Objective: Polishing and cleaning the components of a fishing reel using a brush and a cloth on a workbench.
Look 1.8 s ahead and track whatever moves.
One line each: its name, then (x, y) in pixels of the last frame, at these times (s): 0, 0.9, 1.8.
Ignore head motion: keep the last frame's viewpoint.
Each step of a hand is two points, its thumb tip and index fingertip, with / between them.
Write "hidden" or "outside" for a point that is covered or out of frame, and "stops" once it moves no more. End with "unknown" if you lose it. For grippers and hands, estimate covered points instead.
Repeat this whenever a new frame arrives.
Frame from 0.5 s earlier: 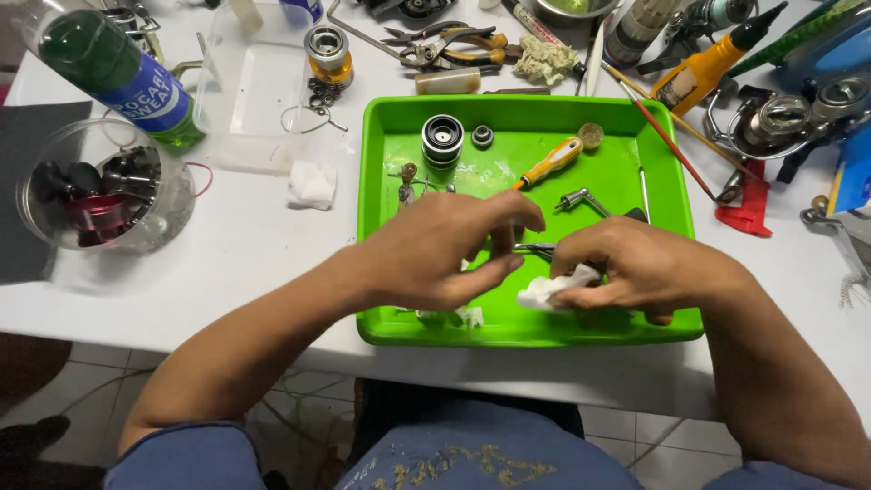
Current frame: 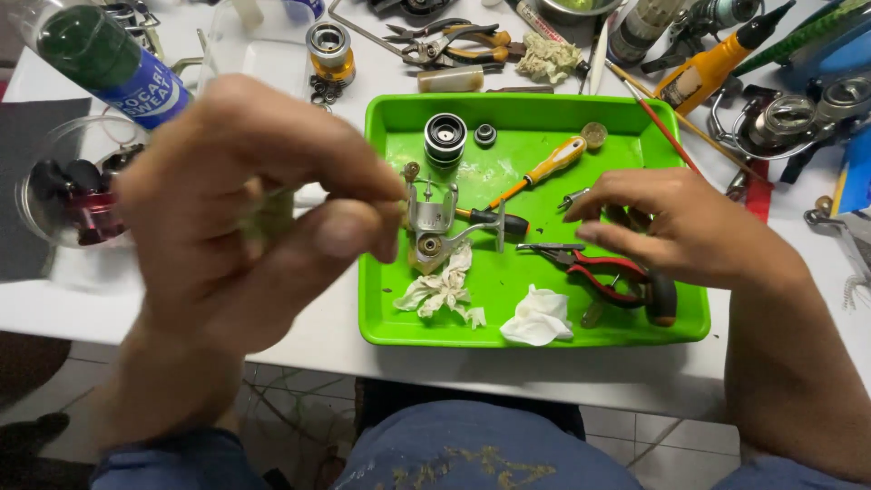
white cleaning tissue: (538, 317) (534, 223) (519, 317)
left hand: (365, 219)/(374, 169) (511, 234)/(510, 215) (397, 194)/(405, 125)
right hand: (583, 240)/(572, 219) (549, 226)/(542, 215) (549, 271)/(532, 240)

